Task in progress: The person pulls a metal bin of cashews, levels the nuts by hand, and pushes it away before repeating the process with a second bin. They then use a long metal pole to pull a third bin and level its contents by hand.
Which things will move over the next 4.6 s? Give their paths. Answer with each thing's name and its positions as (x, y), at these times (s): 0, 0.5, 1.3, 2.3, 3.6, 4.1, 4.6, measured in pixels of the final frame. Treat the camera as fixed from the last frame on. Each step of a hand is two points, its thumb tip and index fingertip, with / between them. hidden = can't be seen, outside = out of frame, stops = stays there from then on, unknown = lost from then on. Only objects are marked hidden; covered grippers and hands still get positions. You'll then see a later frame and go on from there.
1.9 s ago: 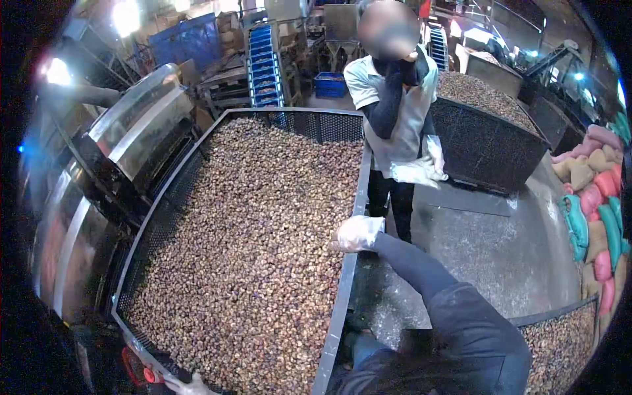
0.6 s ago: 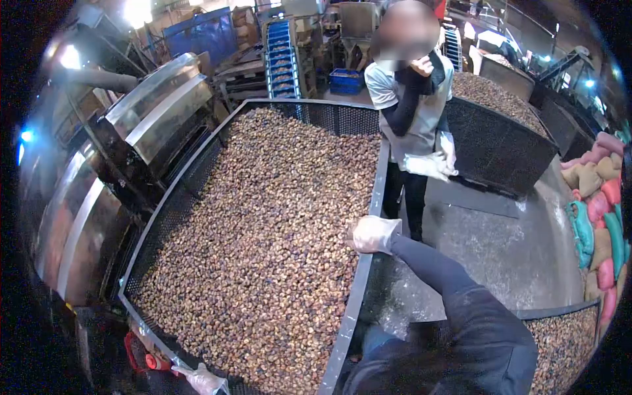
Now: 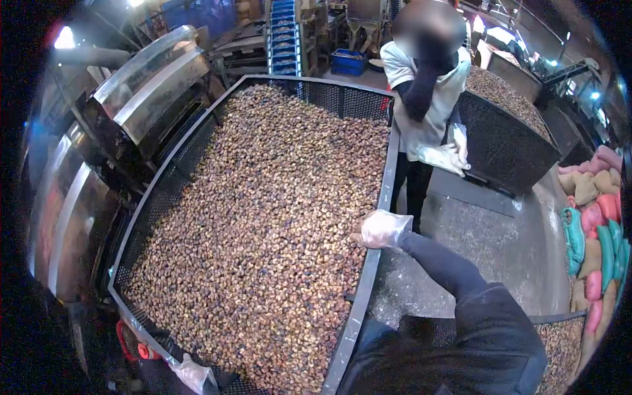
left hand: (198, 363)/(187, 357) (189, 357)/(170, 359) (190, 356)/(171, 361) (191, 357)/(171, 361) (183, 359)/(170, 372) (182, 356)/(170, 371) (185, 359)/(179, 368)
right hand: (356, 236)/(368, 234) (356, 236)/(368, 234) (351, 235)/(361, 232) (353, 237)/(363, 233) (352, 234)/(369, 227) (355, 230)/(375, 227) (358, 233)/(368, 221)

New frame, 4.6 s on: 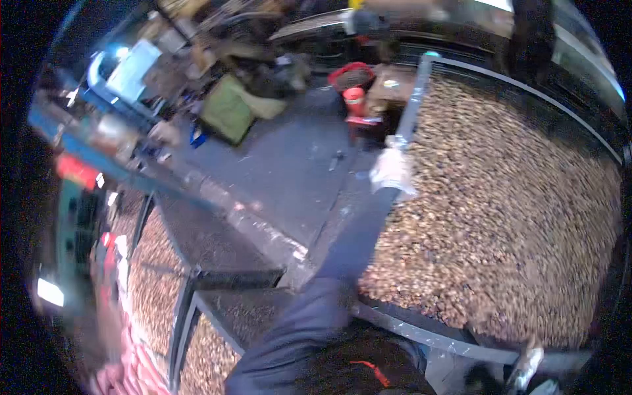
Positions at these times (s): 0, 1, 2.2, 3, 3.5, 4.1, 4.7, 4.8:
pile of raw cashew nuts: (494, 212) (494, 212) (494, 212) (494, 212) (494, 212) (494, 212) (512, 222) (512, 220)
left hand: (409, 161)/(390, 150) (416, 163)/(397, 139) (406, 155)/(394, 135) (406, 153)/(394, 131) (404, 150)/(392, 127) (419, 166)/(401, 142) (442, 184)/(437, 154) (454, 168)/(436, 145)

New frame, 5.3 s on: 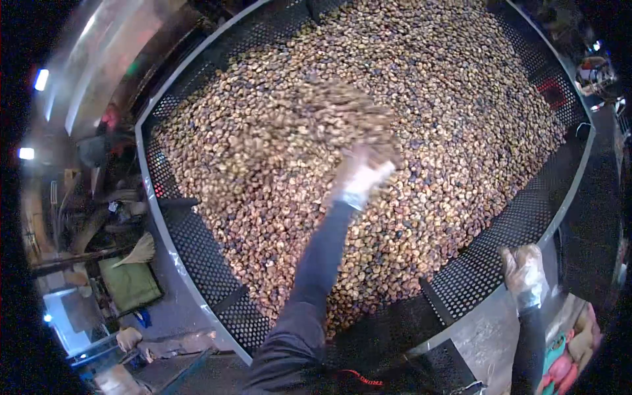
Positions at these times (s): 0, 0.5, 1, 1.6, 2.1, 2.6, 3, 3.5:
pile of raw cashew nuts: (355, 153) (350, 187) (365, 185) (370, 216) (384, 194) (375, 173) (367, 143) (367, 143)
left hand: (395, 162)/(384, 151) (337, 279)/(309, 255) (339, 231)/(305, 229) (336, 292)/(303, 278) (349, 282)/(356, 279) (428, 150)/(434, 158) (261, 288)/(298, 248) outside
right hand: (507, 254)/(517, 261) (508, 249)/(515, 258) (507, 252)/(516, 260) (508, 250)/(513, 257) (510, 252)/(517, 263) (508, 254)/(518, 264) (511, 256)/(516, 259) (507, 219)/(511, 213)

